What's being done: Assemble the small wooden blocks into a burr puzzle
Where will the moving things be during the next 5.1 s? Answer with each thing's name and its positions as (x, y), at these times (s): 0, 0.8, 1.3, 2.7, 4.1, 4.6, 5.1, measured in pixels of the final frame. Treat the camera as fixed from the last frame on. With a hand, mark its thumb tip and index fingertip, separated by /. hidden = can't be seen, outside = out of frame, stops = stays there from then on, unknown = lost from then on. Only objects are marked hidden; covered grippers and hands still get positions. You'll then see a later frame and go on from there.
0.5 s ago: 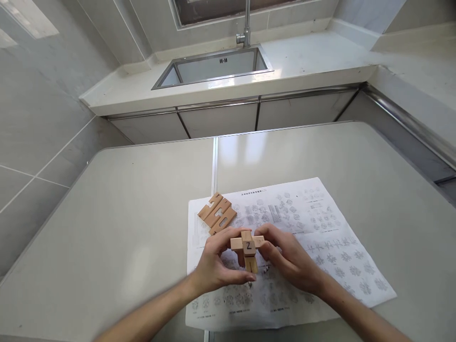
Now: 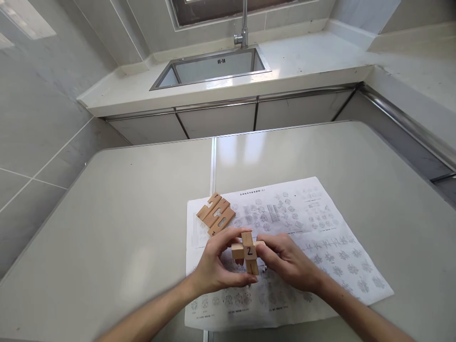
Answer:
assembled wooden burr puzzle with markings: (248, 252) (286, 191) (314, 187) stops
flat notched wooden piece: (208, 206) (208, 206) (208, 206) (215, 213) (242, 221) (250, 224) (248, 219)
flat slotted wooden piece: (216, 213) (216, 213) (216, 213) (216, 213) (256, 208) (260, 199) (254, 190)
left hand: (260, 287)/(251, 233) (232, 226)/(230, 207) (229, 222)/(218, 198) (217, 214)/(213, 221) (231, 215)/(231, 225) (241, 211)/(236, 225) (245, 202)/(239, 216)
right hand: (253, 245)/(271, 262) (290, 195)/(284, 207) (313, 187)/(312, 191) (244, 249)/(228, 241) (243, 230)/(246, 214) (256, 213)/(254, 207) (253, 211)/(248, 178)

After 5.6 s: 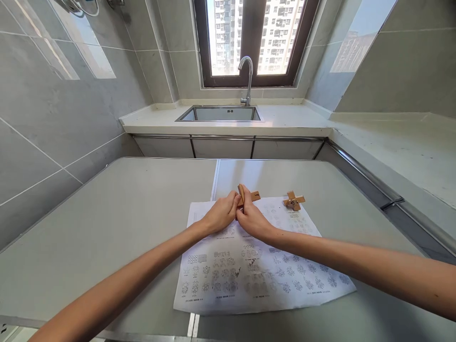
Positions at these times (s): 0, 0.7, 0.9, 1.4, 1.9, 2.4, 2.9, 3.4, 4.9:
flat notched wooden piece: (247, 199) (219, 195) (219, 197) (222, 198) (207, 194) (212, 201) (216, 211) (220, 214) (246, 197)
flat slotted wooden piece: (242, 195) (215, 197) (215, 200) (217, 201) (205, 197) (207, 205) (214, 212) (218, 217) (251, 197)
flat wooden piece with C-shaped slot: (218, 222) (218, 222) (218, 222) (218, 222) (218, 220) (227, 215) (226, 210) (217, 209) (247, 199)
left hand: (241, 196)/(235, 207) (210, 198)/(216, 201) (209, 201)/(213, 207) (213, 201)/(216, 207) (202, 195)/(204, 204) (202, 201)/(206, 210) (210, 215)/(212, 217) (213, 219)/(214, 220) (210, 216)/(216, 214)
right hand: (236, 209)/(237, 184) (235, 223)/(219, 195) (231, 225)/(212, 196) (231, 229)/(216, 195) (234, 222)/(222, 215) (233, 219)/(235, 218) (231, 210)/(238, 227) (221, 209)/(223, 226) (249, 202)/(251, 216)

